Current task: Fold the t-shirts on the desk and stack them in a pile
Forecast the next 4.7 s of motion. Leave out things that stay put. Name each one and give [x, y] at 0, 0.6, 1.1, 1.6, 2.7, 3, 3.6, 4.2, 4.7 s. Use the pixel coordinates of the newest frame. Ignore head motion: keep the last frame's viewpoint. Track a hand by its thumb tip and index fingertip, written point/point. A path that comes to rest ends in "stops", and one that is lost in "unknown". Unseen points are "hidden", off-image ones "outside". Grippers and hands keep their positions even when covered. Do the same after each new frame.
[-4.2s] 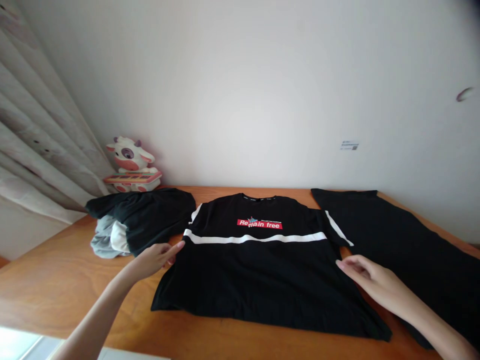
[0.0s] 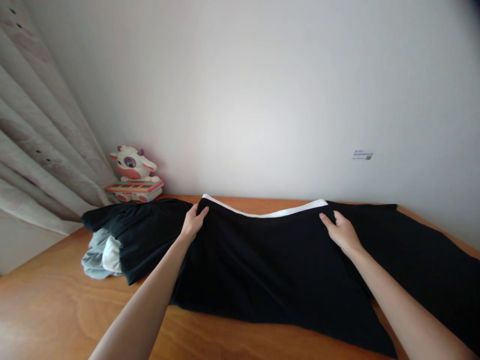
black t-shirt with white trim and red logo: [269, 262] [267, 265] [268, 271] [270, 279] [270, 285] [269, 289] [270, 304] [268, 302] [267, 298]
left hand: [213, 207]/[209, 208] [189, 291]/[174, 288] [172, 291]/[167, 286] [249, 271]/[250, 253] [176, 300]/[160, 308] [179, 280]/[171, 278] [160, 322]/[156, 314] [209, 232]/[204, 229] [215, 221]/[215, 215]
right hand: [320, 216]/[320, 220] [360, 301]/[374, 306] [388, 317]/[387, 315] [309, 256]/[310, 242] [379, 328]/[390, 341] [373, 301]/[367, 297] [403, 351]/[390, 331] [322, 243]/[335, 246] [314, 225]/[319, 222]

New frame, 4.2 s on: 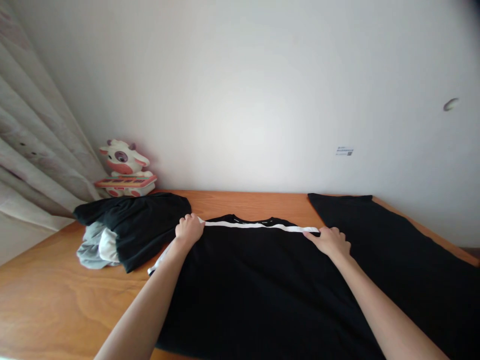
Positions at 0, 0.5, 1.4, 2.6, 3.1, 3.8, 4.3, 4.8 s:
black t-shirt with white trim and red logo: [259, 282] [257, 278] [259, 277] [261, 273] [259, 280] [247, 281] [243, 286] [248, 279]
left hand: [204, 223]/[199, 221] [209, 213]/[209, 207] [232, 227]/[233, 219] [201, 215]/[201, 213] [158, 252]/[161, 240] [189, 253]/[182, 247] [183, 290]/[176, 295] [172, 257]/[162, 262]
right hand: [307, 230]/[319, 232] [300, 213]/[305, 211] [286, 225]/[288, 218] [313, 223]/[313, 220] [360, 266]/[351, 265] [262, 273]/[259, 259] [254, 330]/[255, 321] [234, 304]/[222, 271]

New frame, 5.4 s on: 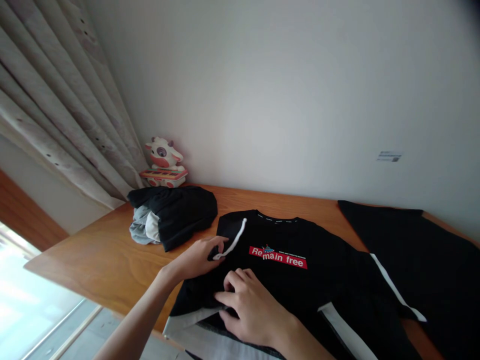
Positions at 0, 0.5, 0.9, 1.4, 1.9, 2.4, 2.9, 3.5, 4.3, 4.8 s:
black t-shirt with white trim and red logo: [274, 282] [279, 282] [275, 286] [283, 284] [276, 281] [279, 279] [282, 281] [283, 281] [282, 287] [282, 287]
left hand: [221, 260]/[221, 256] [220, 287]/[217, 284] [249, 267]/[244, 264] [340, 277]/[337, 276] [364, 352]/[378, 353] [351, 324]/[356, 335] [333, 249]/[320, 243] [343, 245]/[344, 240] [366, 299]/[366, 297] [364, 320]/[362, 293]
right hand: [218, 315]/[216, 308] [230, 265]/[236, 247] [270, 270]/[274, 262] [344, 315]/[343, 319] [395, 295]/[406, 318] [355, 298]/[356, 285] [380, 324]/[366, 301] [393, 336]/[381, 323] [394, 350]/[390, 351] outside/[375, 329]

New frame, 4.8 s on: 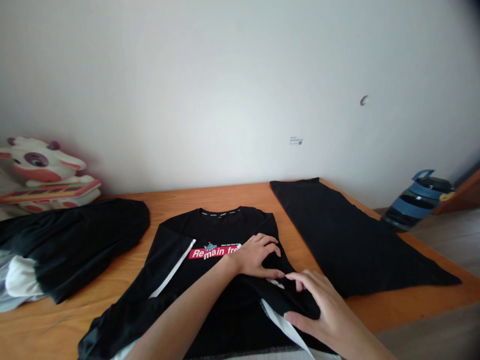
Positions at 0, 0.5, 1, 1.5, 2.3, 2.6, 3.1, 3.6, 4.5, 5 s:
left hand: [282, 279]/[281, 256] [278, 247]/[276, 231] [274, 228]/[270, 218] [224, 257]/[227, 257] [116, 328]/[120, 323] [129, 276]/[120, 276] outside/[142, 318] [77, 262]/[89, 263] [134, 260]/[129, 267] [107, 268]/[109, 267]
right hand: [288, 309]/[286, 283] [285, 300]/[275, 282] [284, 284]/[275, 270] [286, 287]/[277, 269] [289, 307]/[290, 299] [295, 280]/[296, 271] unknown

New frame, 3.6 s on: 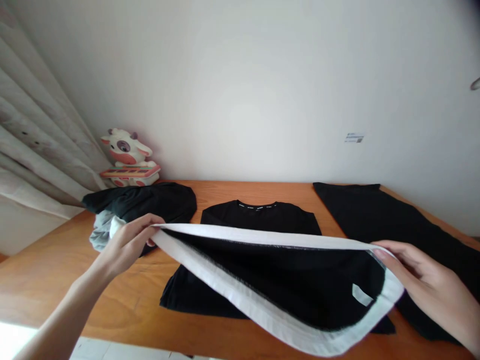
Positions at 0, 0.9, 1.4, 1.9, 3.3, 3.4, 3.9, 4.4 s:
black t-shirt with white trim and red logo: [266, 272] [265, 266] [266, 266] [263, 261] [262, 263] [262, 262] [263, 256] [259, 249]
left hand: [158, 228]/[163, 230] [189, 235]/[185, 240] [175, 238]/[174, 237] unknown
right hand: [375, 249]/[368, 244] [359, 236]/[352, 238] [380, 248]/[371, 251] [340, 206]/[333, 206] [314, 206]/[316, 210] [319, 206]/[321, 210] [317, 196]/[317, 194] [308, 205]/[312, 210]

